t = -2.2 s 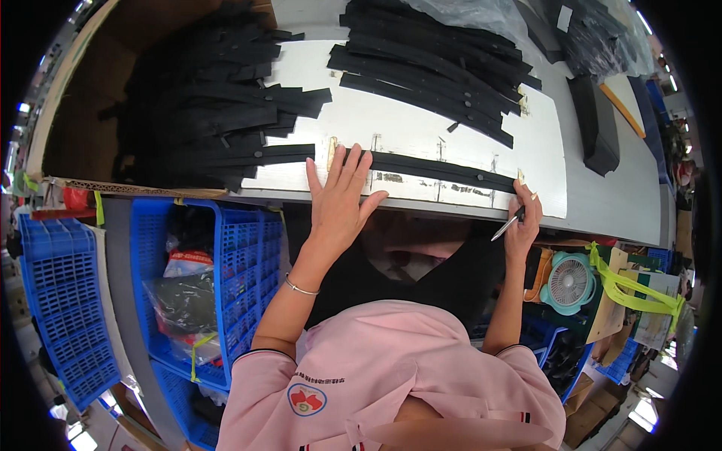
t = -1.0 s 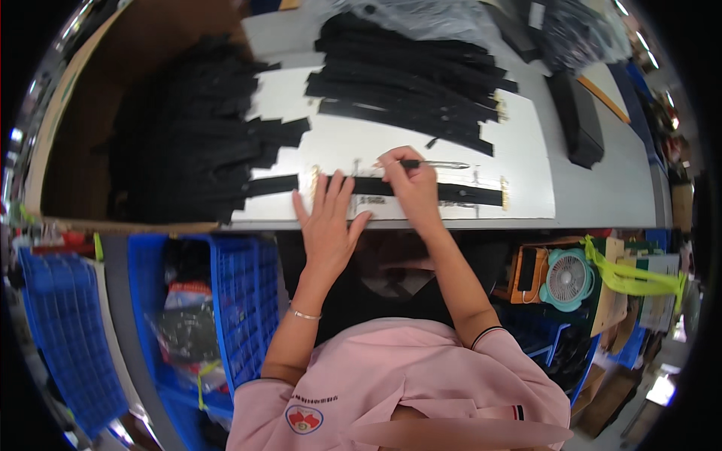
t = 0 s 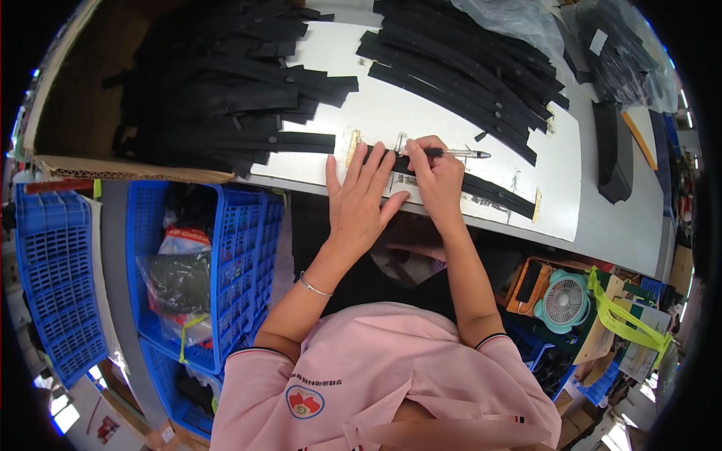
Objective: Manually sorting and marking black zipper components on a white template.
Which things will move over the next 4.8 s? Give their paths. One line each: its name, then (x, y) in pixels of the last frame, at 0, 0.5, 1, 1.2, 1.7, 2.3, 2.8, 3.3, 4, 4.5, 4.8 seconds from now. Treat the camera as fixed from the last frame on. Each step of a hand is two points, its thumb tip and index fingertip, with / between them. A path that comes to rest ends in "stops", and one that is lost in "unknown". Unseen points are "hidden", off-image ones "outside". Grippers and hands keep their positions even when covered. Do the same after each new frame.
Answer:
clear pen with black grip: (449, 152) (441, 156) (440, 155) (437, 157) (417, 205) (476, 216) (473, 222) (509, 186) (495, 179) stops
left hand: (401, 195)/(390, 155) (401, 196)/(390, 156) (398, 193)/(389, 155) (399, 193)/(389, 156) (394, 195)/(384, 158) (392, 192)/(383, 154) (447, 184)/(449, 176) stops
right hand: (410, 144)/(411, 152) (406, 148)/(407, 156) (401, 156)/(402, 168) (399, 157)/(402, 169) (403, 171)/(403, 158) (464, 183)/(468, 177) (460, 187)/(464, 179) (477, 166)/(475, 166) (465, 169)/(468, 171) (464, 178)/(464, 183) (463, 180)/(464, 186)

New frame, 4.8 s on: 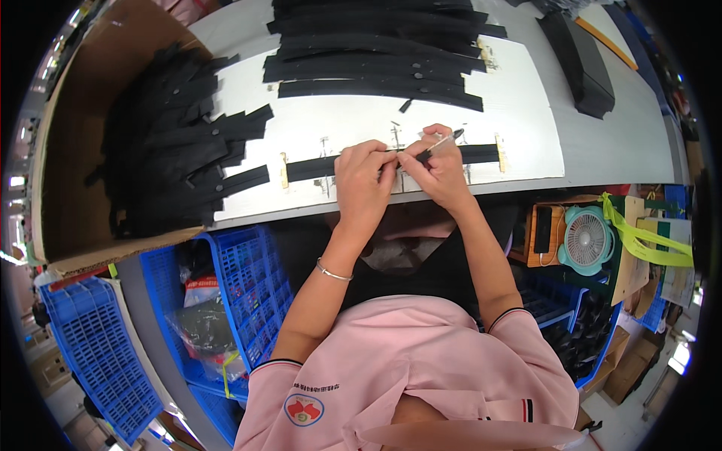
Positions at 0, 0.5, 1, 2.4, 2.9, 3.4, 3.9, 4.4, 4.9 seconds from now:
clear pen with black grip: (435, 145) (515, 145) (498, 144) (527, 154) (497, 161) (493, 162) (489, 182) (489, 213) (499, 206)
black zipper: (393, 159) (393, 158) (390, 160) (386, 111) (390, 121) stops
black zipper: (190, 194) (190, 194) (190, 194) (190, 194) (188, 205) (187, 201) (337, 176) (387, 165) (388, 160)
left hand: (392, 163)/(391, 158) (388, 162)/(387, 157) (450, 161)/(450, 153) (435, 137)/(427, 114) (234, 206)/(233, 181) (232, 186)/(227, 179) (400, 170)/(393, 155) (387, 188)/(381, 159) (341, 192)/(322, 164)
right hand: (403, 157)/(407, 163) (478, 137)/(474, 145) (468, 138)/(467, 144) (491, 134)/(485, 126) (476, 132)/(472, 124) (472, 133)/(470, 125) (474, 141)/(473, 134) (481, 175)/(485, 157) (493, 169)/(493, 152)

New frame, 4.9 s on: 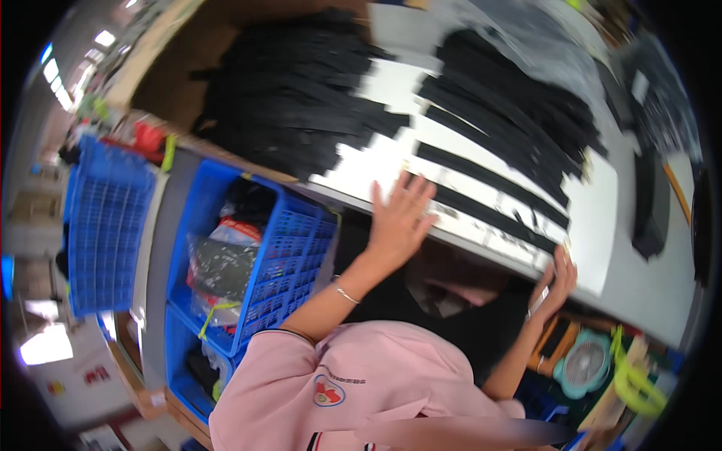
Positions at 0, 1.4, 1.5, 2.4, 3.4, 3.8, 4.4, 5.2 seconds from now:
clear pen with black grip: (541, 297) (504, 206) (505, 201) (482, 198) (543, 229) (535, 226) (530, 225) (578, 250)
left hand: (432, 219)/(431, 188) (447, 219)/(445, 190) (439, 217)/(438, 188) (438, 216)/(436, 190) (431, 214)/(432, 188) (451, 220)/(453, 196) (482, 219)/(484, 213) (485, 220)/(487, 214)
right hand: (552, 264)/(559, 250) (478, 188)/(476, 193) (471, 185)/(468, 191) (451, 184)/(452, 184) (512, 207)/(507, 211) (510, 207)/(506, 213) (504, 213)/(500, 222) (557, 231)/(548, 237)

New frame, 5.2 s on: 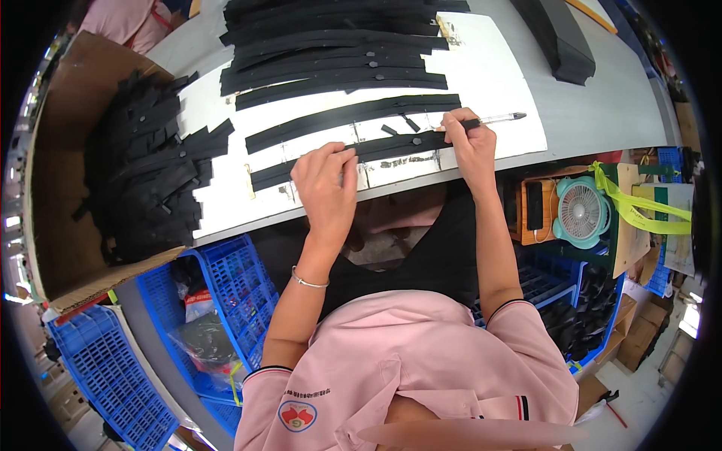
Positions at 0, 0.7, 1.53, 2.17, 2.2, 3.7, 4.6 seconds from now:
clear pen with black grip: (485, 121) (476, 125) (440, 149) (442, 134) (443, 137) (432, 208) (468, 184)
black zipper: (352, 113) (352, 113) (350, 113) (334, 82) (334, 82) hidden hidden
black zipper: (357, 152) (356, 155) (354, 152) (337, 95) (339, 96) hidden hidden
black zipper: hidden hidden hidden hidden hidden (319, 155) (344, 154)
left hand: (358, 160)/(354, 154) (423, 148)/(423, 141) (427, 366)/(456, 374) (223, 159)/(225, 139) (212, 160)/(213, 141) (387, 170)/(374, 132) (317, 201)/(276, 170)
right hand: (447, 117)/(443, 128) (439, 122)/(438, 131) (406, 140)/(426, 114) (421, 104)/(434, 86) (424, 106)/(436, 90) (419, 168)/(425, 150) (442, 144)/(438, 127)

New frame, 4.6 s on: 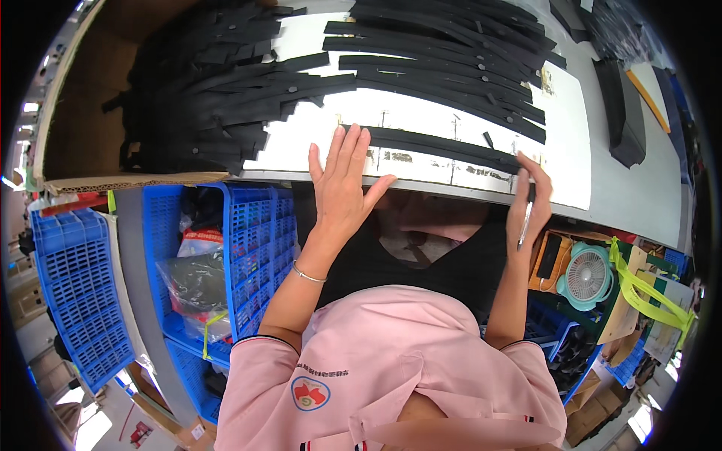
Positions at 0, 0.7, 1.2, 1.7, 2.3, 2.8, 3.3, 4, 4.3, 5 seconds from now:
clear pen with black grip: (527, 214) (434, 128) (428, 128) (465, 139) (501, 147) (496, 147) (489, 144) (550, 164) (544, 162) (540, 163)
black zipper: (434, 145) (439, 144) (440, 146) (441, 147) (443, 149) (443, 150) (445, 149) (453, 151) (445, 152) (443, 150)
right hand: (517, 172)/(519, 157) (394, 122)/(396, 123) (391, 132)/(390, 136) (425, 133)/(419, 140) (468, 135)/(463, 141) (464, 139)/(460, 147) (458, 142)/(456, 152) (525, 148)/(517, 154) (520, 149)/(514, 154) (516, 154)/(511, 163)

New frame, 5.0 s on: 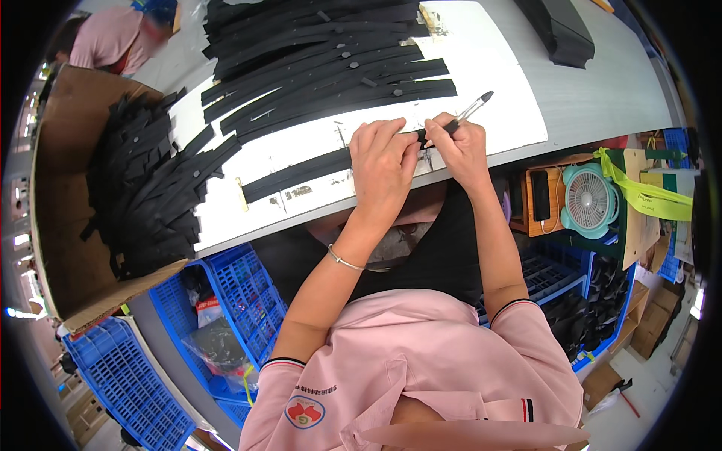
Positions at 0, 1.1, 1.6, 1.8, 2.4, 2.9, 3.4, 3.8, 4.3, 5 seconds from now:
clear pen with black grip: (460, 118) (474, 116) (470, 126) (466, 133) (446, 191) (463, 178) (397, 140) (327, 143) (321, 148) (371, 139)
black zipper: (347, 158) (333, 99) stops
black zipper: (180, 186) (177, 193) (173, 196) (288, 185) (333, 164) (318, 172) (290, 183) (277, 197) (276, 193) (292, 181)
left hand: (414, 149)/(410, 142) (233, 161)/(218, 149) (248, 155)/(242, 149) (358, 163)/(353, 146) (352, 191)/(331, 158) (301, 205)/(275, 181) stops
right hand: (427, 123)/(428, 134) (436, 115)/(431, 123) (433, 111)/(427, 111) (433, 112)/(427, 102) (453, 153)/(453, 130) (466, 150)/(464, 130) (350, 140)/(342, 137) (289, 157)/(299, 159) (286, 160)/(294, 160) (328, 145)/(326, 155)

